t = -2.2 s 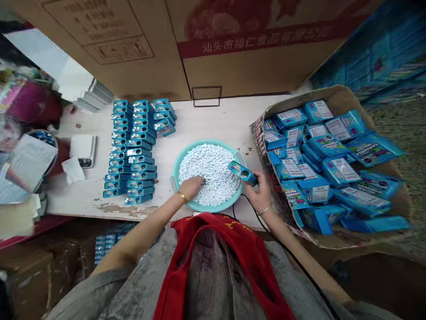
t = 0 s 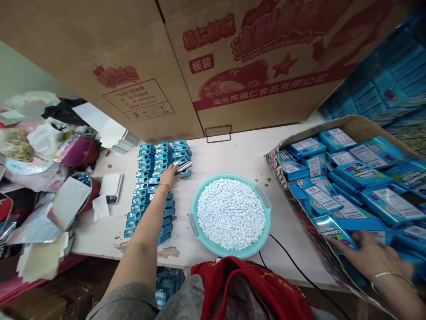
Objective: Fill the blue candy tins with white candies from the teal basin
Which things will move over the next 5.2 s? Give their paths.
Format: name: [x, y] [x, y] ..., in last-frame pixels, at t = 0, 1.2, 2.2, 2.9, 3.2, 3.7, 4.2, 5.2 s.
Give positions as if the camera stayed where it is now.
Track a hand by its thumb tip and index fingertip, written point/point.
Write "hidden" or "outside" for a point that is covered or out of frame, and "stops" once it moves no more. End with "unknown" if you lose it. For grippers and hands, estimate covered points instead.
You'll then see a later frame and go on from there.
metal scoop: [184, 166] [229, 216] [234, 218] [232, 210] [223, 207] [235, 215] [250, 223] [236, 219]
blue candy tin: [334, 233] [289, 244] [261, 214] [252, 216] [263, 213] [263, 211] [251, 217] [266, 212]
left hand: [181, 175]/[180, 170] [229, 224]/[233, 218] [224, 224]/[228, 216] [216, 215]/[219, 212] [219, 212]/[223, 209] [223, 222]/[225, 215] [236, 228]/[235, 228] [221, 223]/[226, 217]
right hand: [332, 238]/[350, 240] [290, 240]/[283, 228] [263, 222]/[262, 210] [257, 222]/[252, 210] [265, 222]/[265, 209] [265, 221]/[265, 208] [256, 225]/[250, 212] [267, 220]/[268, 208]

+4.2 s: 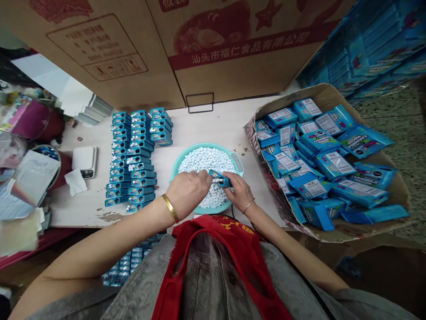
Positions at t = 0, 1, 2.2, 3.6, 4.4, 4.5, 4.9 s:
metal scoop: [216, 180] [208, 182] [207, 179] [215, 181] [156, 139] [155, 140] [196, 195]
blue candy tin: [220, 179] [233, 174] [238, 172] [220, 184] [161, 147] [161, 145] [163, 149]
blue candy tin: [310, 187] [310, 187] [310, 187] [310, 187] [299, 167] [297, 163] [242, 186]
left hand: [203, 183]/[203, 185] [195, 186]/[200, 181] [206, 184]/[211, 179] [205, 184]/[206, 176] [157, 148]/[151, 141] [160, 150]/[155, 144] [189, 201]/[191, 200]
right hand: [224, 186]/[220, 174] [234, 181]/[236, 171] [238, 180]/[242, 170] [221, 184]/[224, 169] unknown

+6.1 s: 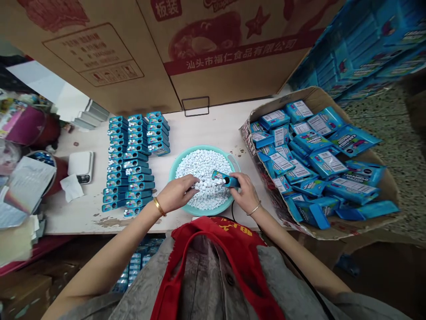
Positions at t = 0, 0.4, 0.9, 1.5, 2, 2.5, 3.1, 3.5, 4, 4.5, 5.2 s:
metal scoop: [208, 186] [213, 182] [192, 179] [205, 182] [215, 181] [199, 185] [202, 182] [211, 183] [197, 179] [208, 181] [206, 179]
blue candy tin: [225, 180] [219, 182] [229, 179] [230, 177] [221, 181] [228, 186] [227, 183] [216, 184] [233, 177] [237, 176] [222, 183]
left hand: [197, 190]/[199, 185] [198, 186]/[201, 186] [187, 183]/[190, 182] [195, 186]/[198, 181] [201, 184]/[203, 186] [197, 188]/[199, 186] [192, 187]/[196, 182] [197, 186]/[199, 187] [192, 183]/[196, 181] [198, 186]/[200, 181] [194, 185]/[196, 185]
right hand: [232, 187]/[229, 178] [228, 189]/[222, 180] [236, 187]/[233, 177] [237, 185]/[233, 176] [229, 188]/[223, 178] [226, 186]/[229, 180] [227, 191]/[229, 181] [223, 190]/[218, 180] [236, 186]/[237, 176] [239, 185]/[242, 176] [223, 188]/[218, 178]

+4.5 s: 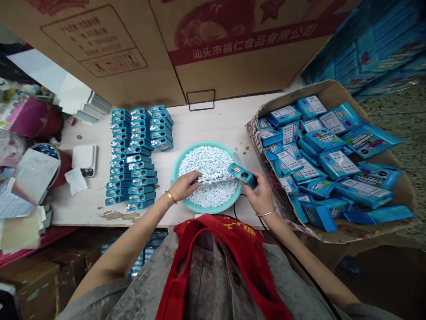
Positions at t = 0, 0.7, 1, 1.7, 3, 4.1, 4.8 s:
metal scoop: [212, 179] [211, 178] [215, 176] [157, 148] [206, 180] [190, 163] [206, 182]
blue candy tin: [242, 174] [226, 181] [217, 180] [159, 152] [162, 156] stops
blue candy tin: [270, 136] [270, 136] [270, 136] [262, 133] [245, 208] [224, 185] [231, 187]
left hand: [201, 184]/[203, 178] [198, 183]/[200, 183] [205, 181]/[208, 172] [154, 156]/[151, 148] [206, 183]/[207, 179] [180, 170]/[184, 169] [198, 185]/[200, 180]
right hand: [243, 183]/[246, 174] [226, 187]/[222, 176] [216, 183]/[215, 171] [254, 137]/[267, 132] [243, 222]/[237, 192] [215, 196]/[227, 172] [230, 193]/[234, 183]

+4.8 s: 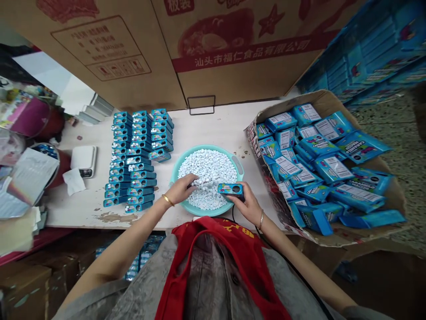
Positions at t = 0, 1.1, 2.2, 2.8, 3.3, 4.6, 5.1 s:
metal scoop: [206, 184] [197, 186] [221, 183] [209, 183] [209, 185] [159, 153] [163, 152]
blue candy tin: [230, 189] [233, 180] [221, 182] [240, 175] [230, 178] [162, 159] [163, 159]
blue candy tin: [286, 167] [286, 167] [286, 167] [286, 167] [286, 167] [286, 167] [275, 159]
left hand: [198, 187]/[200, 182] [191, 188]/[195, 187] [207, 186]/[210, 185] [204, 190]/[209, 187] [197, 191]/[203, 185] [159, 166]/[156, 159] [156, 164]/[159, 155]
right hand: [230, 196]/[233, 186] [230, 187]/[236, 178] [226, 190]/[221, 178] [238, 183]/[243, 174] [234, 186]/[233, 176] [285, 183]/[284, 168] [277, 170]/[278, 160]

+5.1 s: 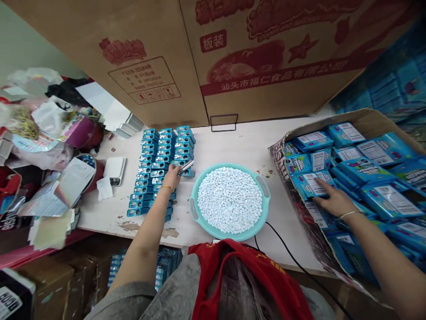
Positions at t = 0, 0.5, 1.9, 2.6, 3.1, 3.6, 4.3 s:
metal scoop: [186, 166] [209, 213] [233, 204] [240, 202] [235, 197] [240, 203] [217, 197]
blue candy tin: [313, 184] [329, 198] [281, 216] [261, 213] [280, 211] [270, 213] [271, 209]
left hand: [179, 177]/[182, 169] [200, 216]/[203, 215] [226, 211]/[228, 204] [226, 204]/[228, 203] [232, 203]/[236, 200] [227, 209]/[230, 204] [206, 199]/[210, 200]
right hand: [312, 194]/[313, 182] [328, 199]/[328, 195] [267, 211]/[266, 199] [255, 211]/[251, 198] [274, 212]/[276, 200] [263, 212]/[259, 198] [263, 211]/[261, 197]

